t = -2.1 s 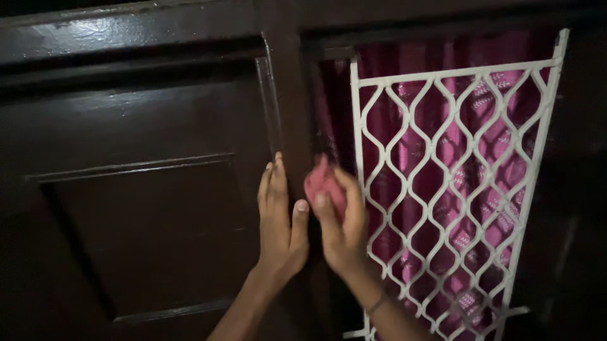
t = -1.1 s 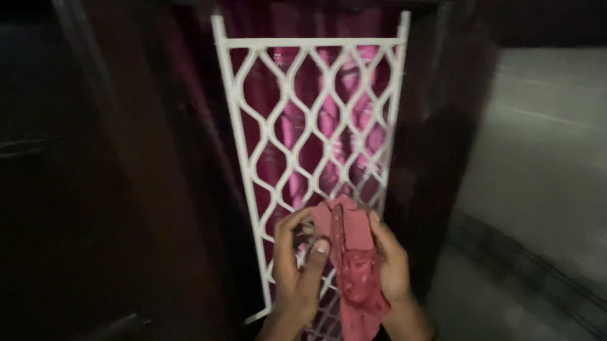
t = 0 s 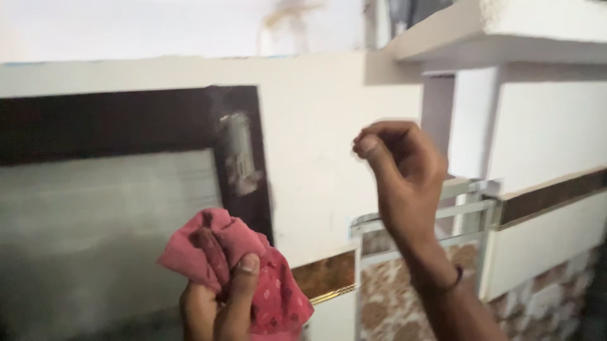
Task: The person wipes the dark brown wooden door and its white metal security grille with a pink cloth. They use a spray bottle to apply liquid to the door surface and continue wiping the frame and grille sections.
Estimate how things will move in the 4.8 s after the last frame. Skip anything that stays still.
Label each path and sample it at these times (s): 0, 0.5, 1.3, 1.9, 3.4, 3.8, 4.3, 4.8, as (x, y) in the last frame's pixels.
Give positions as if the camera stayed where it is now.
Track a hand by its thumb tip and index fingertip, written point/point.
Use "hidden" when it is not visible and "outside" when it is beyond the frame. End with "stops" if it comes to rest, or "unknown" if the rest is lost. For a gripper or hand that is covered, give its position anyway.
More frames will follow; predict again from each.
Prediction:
pink cloth: (237, 265) (343, 168) (343, 171) (285, 261) hidden hidden hidden hidden
clear spray bottle with white and green trigger: hidden outside outside (394, 180) hidden hidden hidden hidden
left hand: (250, 262)/(248, 243) (351, 161)/(341, 149) (335, 145)/(339, 142) (275, 215)/(284, 201) unknown
right hand: (366, 140)/(368, 133) outside outside (411, 226)/(378, 171) unknown

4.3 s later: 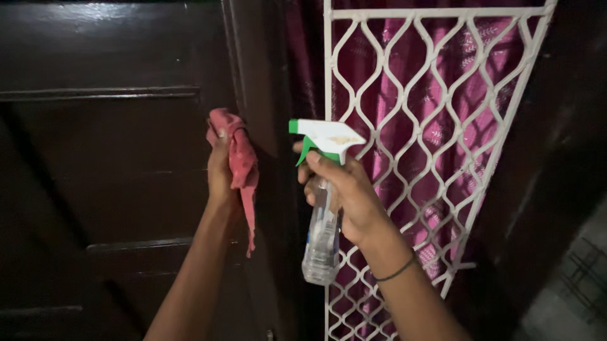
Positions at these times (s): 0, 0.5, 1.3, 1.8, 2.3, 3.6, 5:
pink cloth: (237, 156) (238, 162) (240, 162) (239, 163) (237, 168) (196, 217) (293, 222)
clear spray bottle with white and green trigger: (325, 202) (322, 193) (322, 160) (319, 101) (328, 263) (318, 258) (373, 148)
left hand: (220, 131)/(241, 144) (222, 136)/(242, 139) (224, 138)/(246, 140) (223, 142)/(245, 138) (218, 143)/(243, 139) (173, 189)/(203, 186) (295, 207)/(301, 180)
right hand: (311, 159)/(299, 155) (310, 146)/(308, 120) (296, 113)/(307, 88) (294, 40)/(304, 26) (304, 226)/(311, 209) (290, 267)/(294, 256) (379, 74)/(393, 88)

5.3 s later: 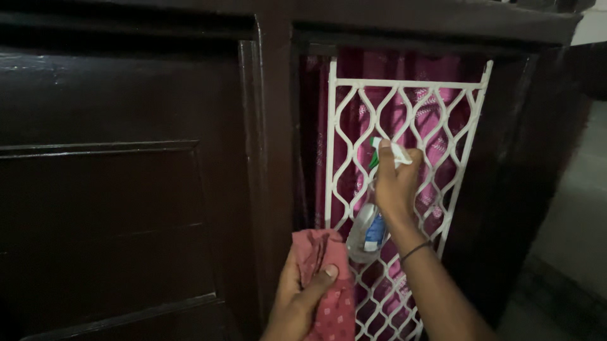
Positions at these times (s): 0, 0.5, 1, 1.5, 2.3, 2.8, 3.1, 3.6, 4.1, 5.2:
pink cloth: (327, 279) (323, 274) (313, 279) (295, 274) (325, 313) (366, 218) (343, 56) (298, 135) (279, 49) (278, 72)
left hand: (332, 267)/(329, 234) (326, 266)/(322, 234) (315, 262)/(307, 235) (290, 266)/(295, 249) (309, 283)/(310, 273) (261, 222)/(256, 189) (224, 148)/(225, 113) (185, 146)/(237, 104) (181, 149)/(236, 111) (158, 171)/(226, 123)
right hand: (384, 142)/(393, 152) (359, 157)/(381, 165) (359, 189)/(393, 178) (321, 313)/(324, 276) (310, 335)/(333, 287) (369, 209)/(385, 180) (361, 70)/(369, 23) (303, 176)/(294, 148) (281, 63)/(274, 39) (285, 103)/(272, 68)

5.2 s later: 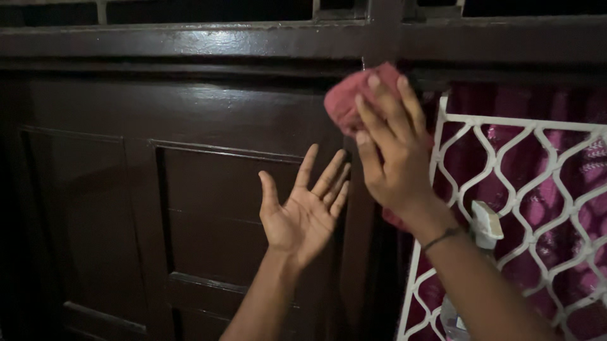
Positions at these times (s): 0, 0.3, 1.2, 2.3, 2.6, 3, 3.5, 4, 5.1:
pink cloth: (360, 104) (352, 191) (351, 166) (341, 88) (360, 19) (341, 117) (340, 66) (336, 125) (358, 137)
left hand: (257, 171)/(317, 144) (254, 171)/(312, 141) (294, 139)/(304, 113) (286, 76)/(260, 15) (284, 80)/(263, 25) (287, 82)/(265, 27) (287, 83)/(264, 27) (289, 85)/(260, 25) (282, 176)/(274, 140)
right hand: (363, 131)/(356, 101) (351, 218)/(342, 196) (349, 188)/(344, 169) (344, 114)/(340, 82) (361, 39)/(361, 2) (346, 135)/(340, 111) (344, 88)/(343, 53) (345, 145)/(334, 116) (322, 142)/(320, 119)

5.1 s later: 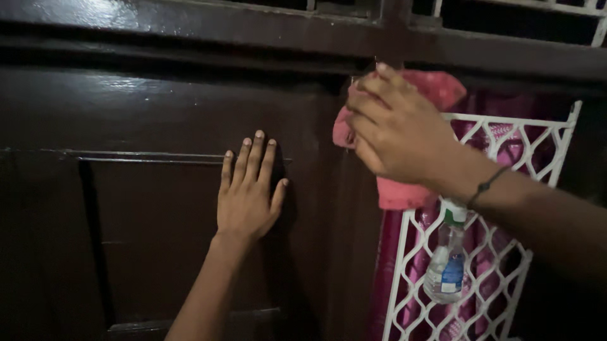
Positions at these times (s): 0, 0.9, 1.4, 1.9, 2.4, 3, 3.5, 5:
pink cloth: (398, 133) (389, 160) (389, 156) (380, 217) (383, 144) (363, 208) (368, 188) (378, 171)
left hand: (284, 180)/(270, 140) (286, 185)/(273, 146) (293, 184)/(274, 145) (294, 185)/(273, 147) (289, 189)/(274, 150) (286, 191)/(273, 153) stops
right hand: (356, 139)/(351, 115) (353, 165)/(349, 150) (351, 158)/(348, 139) (344, 220)/(341, 202) (344, 147)/(344, 136) (337, 221)/(337, 206) (334, 197)/(336, 182) (347, 182)/(336, 161)

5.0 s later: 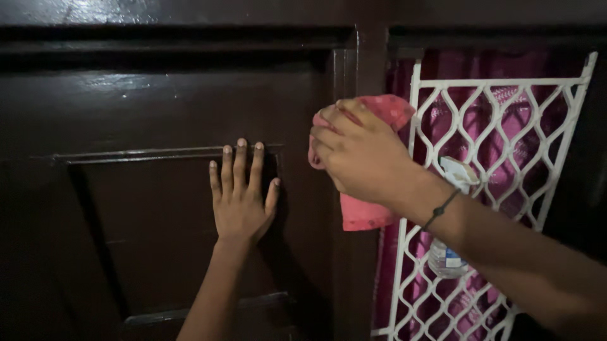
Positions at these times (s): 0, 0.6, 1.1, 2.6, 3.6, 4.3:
pink cloth: (365, 152) (359, 205) (385, 158) (410, 128) (417, 147) (411, 119)
left hand: (277, 181)/(258, 146) (283, 172)/(260, 144) (357, 142)/(339, 104) (388, 152)/(362, 111) (382, 152)/(361, 114) (377, 151)/(358, 116)
right hand: (334, 166)/(321, 145) (359, 200)/(348, 175) (398, 142)/(402, 109) (421, 130)/(410, 84) (420, 162)/(418, 100) (411, 132)/(408, 76)

